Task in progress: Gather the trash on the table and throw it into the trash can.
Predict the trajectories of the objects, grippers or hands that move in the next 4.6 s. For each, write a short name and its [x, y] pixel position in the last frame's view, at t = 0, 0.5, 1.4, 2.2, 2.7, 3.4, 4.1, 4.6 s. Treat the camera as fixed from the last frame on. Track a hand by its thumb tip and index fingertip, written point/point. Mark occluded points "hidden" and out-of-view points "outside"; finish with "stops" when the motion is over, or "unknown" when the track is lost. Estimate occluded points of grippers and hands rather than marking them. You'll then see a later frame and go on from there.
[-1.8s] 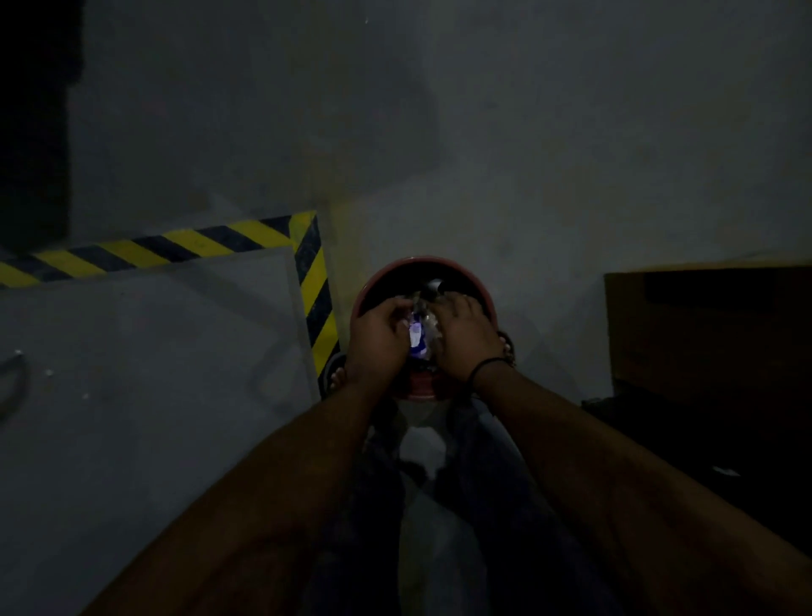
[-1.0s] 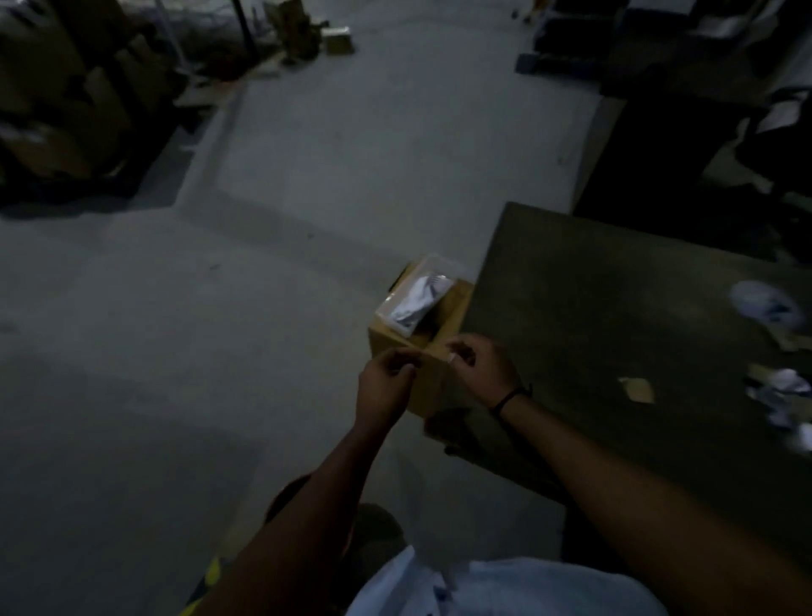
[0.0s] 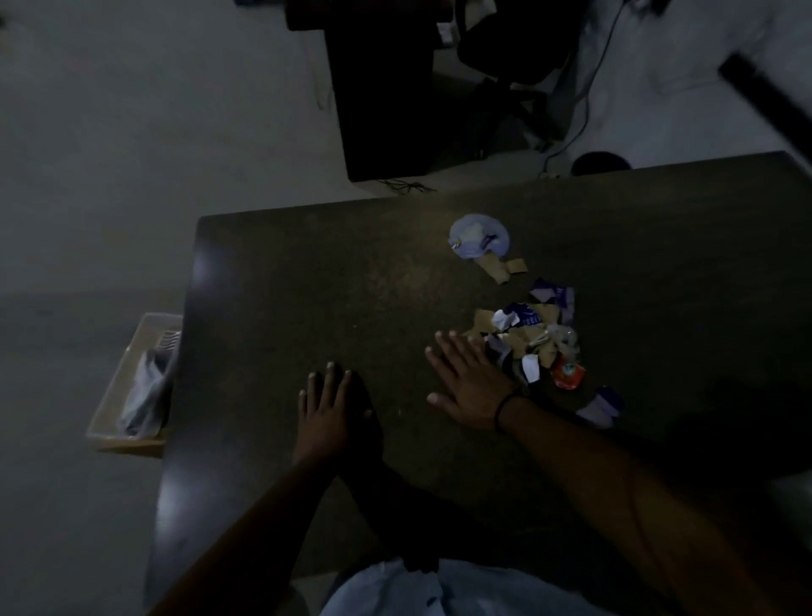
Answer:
pile of cardboard scraps and wrappers: [535, 337] [535, 337] [513, 312] [504, 317] [512, 323] [493, 287] [484, 317] [479, 323]
left hand: [367, 409]/[345, 369] [405, 328]/[371, 302] [495, 323]/[454, 298] [489, 320]/[455, 294] [484, 326]/[454, 308] [489, 303]/[466, 282] [495, 363]/[442, 289] [485, 352]/[473, 286]
right hand: [431, 391]/[432, 344] [430, 356]/[427, 326] [559, 270]/[561, 249] [482, 259]/[462, 247] [479, 269]/[455, 274] [507, 302]/[517, 283] [515, 339]/[515, 285] [478, 347]/[480, 280]

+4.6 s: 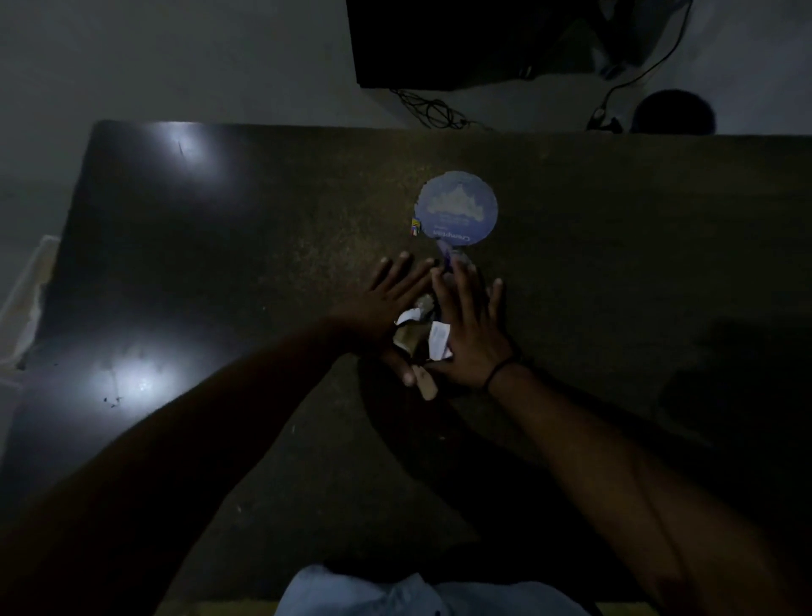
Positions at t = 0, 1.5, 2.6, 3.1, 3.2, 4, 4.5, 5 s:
pile of cardboard scraps and wrappers: [429, 326] [509, 307] [483, 310] [397, 346] [375, 355] [137, 464] outside outside
left hand: [419, 375]/[430, 278] [448, 383]/[426, 270] [397, 307]/[392, 302] [332, 374]/[326, 384] [312, 386]/[305, 403] outside outside outside
right hand: [414, 364]/[437, 275] [514, 329]/[519, 295] [498, 337]/[499, 305] [416, 390]/[410, 347] [401, 397]/[392, 353] [118, 546]/[79, 523] outside outside

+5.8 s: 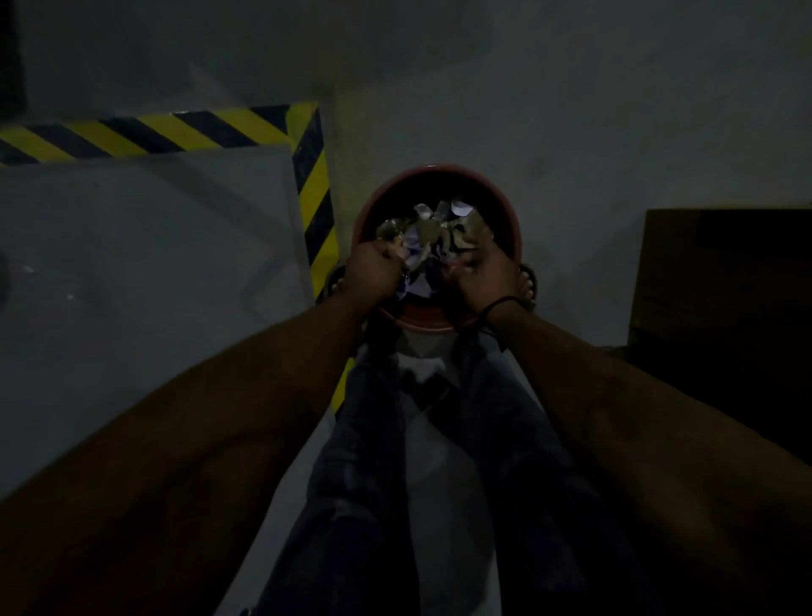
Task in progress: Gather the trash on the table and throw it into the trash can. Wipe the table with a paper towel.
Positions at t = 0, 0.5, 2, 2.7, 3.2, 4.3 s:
left hand: [398, 251]/[402, 269] [415, 269]/[417, 271] unknown
right hand: [455, 271]/[466, 240] [442, 275]/[438, 271] unknown

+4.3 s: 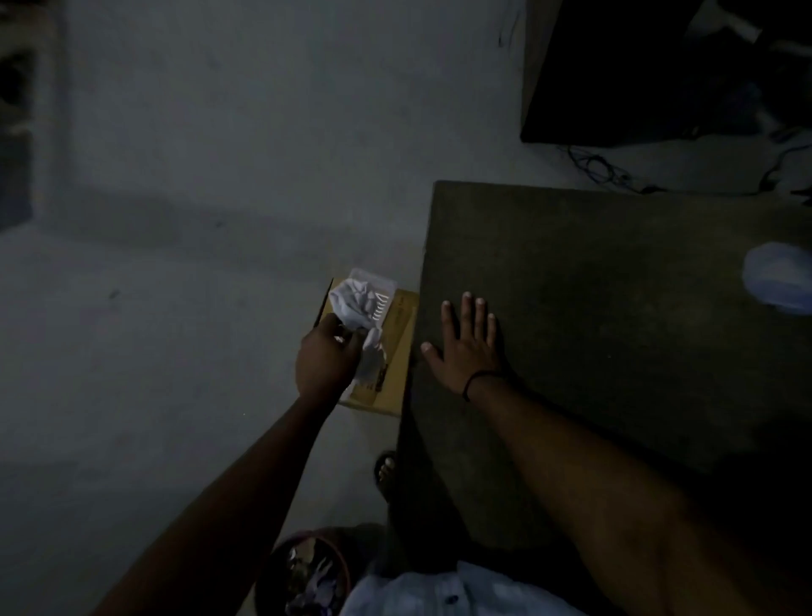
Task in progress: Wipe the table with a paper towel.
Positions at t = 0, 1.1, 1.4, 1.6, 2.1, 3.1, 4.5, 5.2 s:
white paper towel: [358, 318] [671, 473] [624, 469] [589, 489] [634, 449] [534, 533] [536, 590] [582, 605]
left hand: [369, 336]/[359, 335] [620, 477]/[577, 468] [599, 470]/[598, 462] [599, 506]/[579, 471] [501, 553]/[474, 490] [453, 517]/[440, 470] [445, 515]/[436, 468] [442, 516]/[435, 470]
right hand: [430, 337]/[453, 307] [698, 440]/[678, 429] [598, 559]/[575, 486] [653, 494]/[617, 480] [606, 492]/[625, 444] [497, 527]/[527, 470] outside/[511, 553] [535, 613]/[550, 559]

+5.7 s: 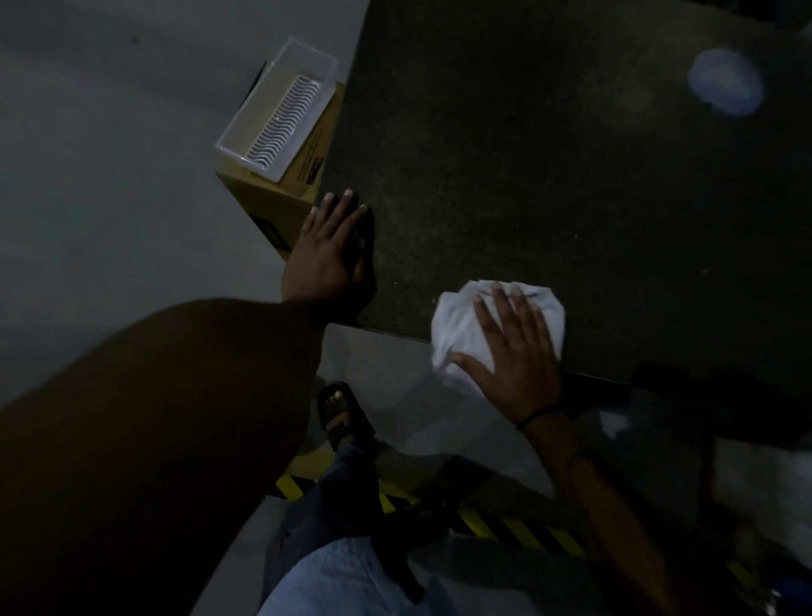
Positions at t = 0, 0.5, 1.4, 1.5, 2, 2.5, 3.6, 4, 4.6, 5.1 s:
white paper towel: [497, 334] [464, 283] [381, 153] [373, 151] [367, 142] [432, 208] [465, 30] [411, 15] outside [451, 68]
left hand: [362, 247]/[359, 204] [363, 244]/[358, 203] [363, 244]/[355, 210] [362, 243]/[354, 211] [364, 247]/[356, 210] [371, 250]/[359, 203] [409, 98]/[394, 60] [407, 100]/[392, 64] [406, 98]/[391, 62] [412, 100]/[391, 62]
right hand: [460, 352]/[485, 297] [429, 276]/[443, 223] [349, 177]/[334, 125] [336, 176]/[320, 139] [326, 166]/[328, 154] [394, 198]/[417, 157] [427, 24]/outside [381, 39]/outside [354, 3]/[357, 5] [415, 63]/[439, 25]

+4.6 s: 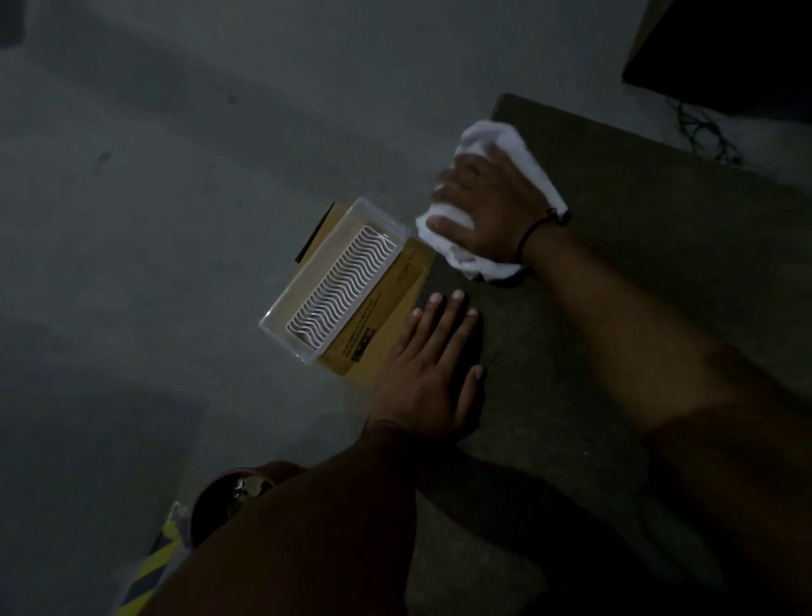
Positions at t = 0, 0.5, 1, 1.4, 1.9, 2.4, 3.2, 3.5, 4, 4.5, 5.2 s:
white paper towel: [491, 201] [544, 327] [571, 416] [604, 321] [565, 162] [569, 146] [636, 229] [590, 300] [563, 393] [632, 360] [660, 191]
left hand: [476, 364]/[465, 308] [483, 373]/[465, 309] [479, 367]/[469, 309] [527, 278]/[514, 226] [522, 273]/[511, 226] [520, 272]/[511, 222] [521, 273]/[512, 224] [524, 275]/[511, 227] [526, 276]/[518, 223] [626, 325]/[600, 250] [666, 322]/[646, 269]
right hand: [432, 222]/[438, 201] [497, 311]/[537, 265] [526, 389]/[571, 338] [558, 298]/[601, 250] [508, 149]/[533, 106] [528, 118]/[562, 92] [585, 212]/[639, 172] [540, 287]/[592, 241] [508, 378]/[557, 322] [595, 345]/[629, 288] [623, 179]/[664, 136]

